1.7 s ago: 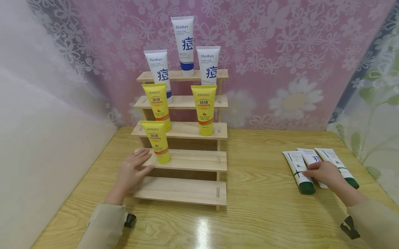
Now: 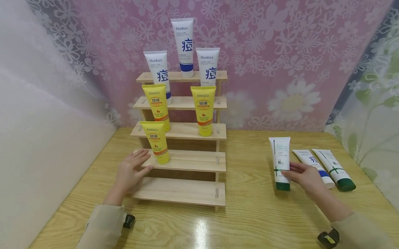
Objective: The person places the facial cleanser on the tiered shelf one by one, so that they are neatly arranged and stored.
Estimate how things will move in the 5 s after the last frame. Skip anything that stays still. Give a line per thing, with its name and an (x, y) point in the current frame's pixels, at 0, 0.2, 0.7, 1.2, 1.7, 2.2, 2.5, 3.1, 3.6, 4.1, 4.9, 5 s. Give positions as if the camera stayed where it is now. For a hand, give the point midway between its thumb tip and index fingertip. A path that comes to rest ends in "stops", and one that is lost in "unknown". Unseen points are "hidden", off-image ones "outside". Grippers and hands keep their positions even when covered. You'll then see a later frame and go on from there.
white tube with green cap: (281, 163) (275, 159) (256, 153) (241, 148) (227, 143) (215, 141) (209, 141) (203, 142) stops
right hand: (287, 166) (281, 163) (261, 159) (245, 156) (232, 152) (220, 149) (215, 149) (210, 149) (211, 148) (226, 151) (281, 156) (291, 156)

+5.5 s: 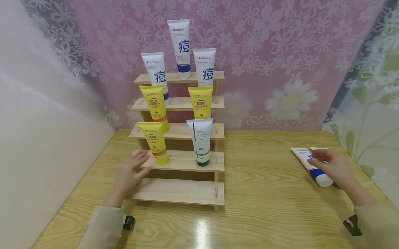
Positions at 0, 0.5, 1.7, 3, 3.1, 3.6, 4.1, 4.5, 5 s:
white and blue Hankey tube: (312, 167) (312, 167) (308, 165) (276, 165) (271, 166) (249, 171) (218, 177) (195, 178) (172, 177)
right hand: (313, 155) (319, 159) (315, 165) (282, 166) (277, 167) (254, 175) (225, 182) (202, 181) (180, 179)

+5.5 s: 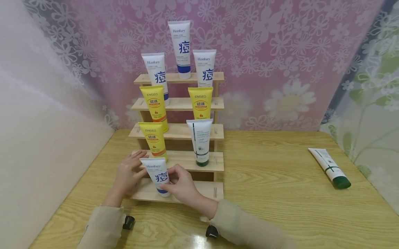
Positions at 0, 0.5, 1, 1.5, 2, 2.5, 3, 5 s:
right hand: (167, 178) (165, 179) (171, 178) (206, 180) (249, 175) (294, 167) (325, 164) unknown

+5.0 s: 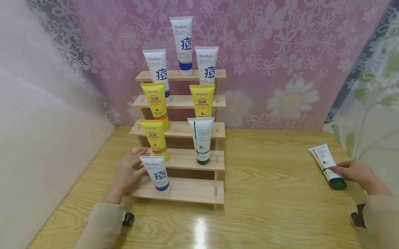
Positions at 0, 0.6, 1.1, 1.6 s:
white tube with green cap: hidden (310, 160) (284, 161) (255, 169)

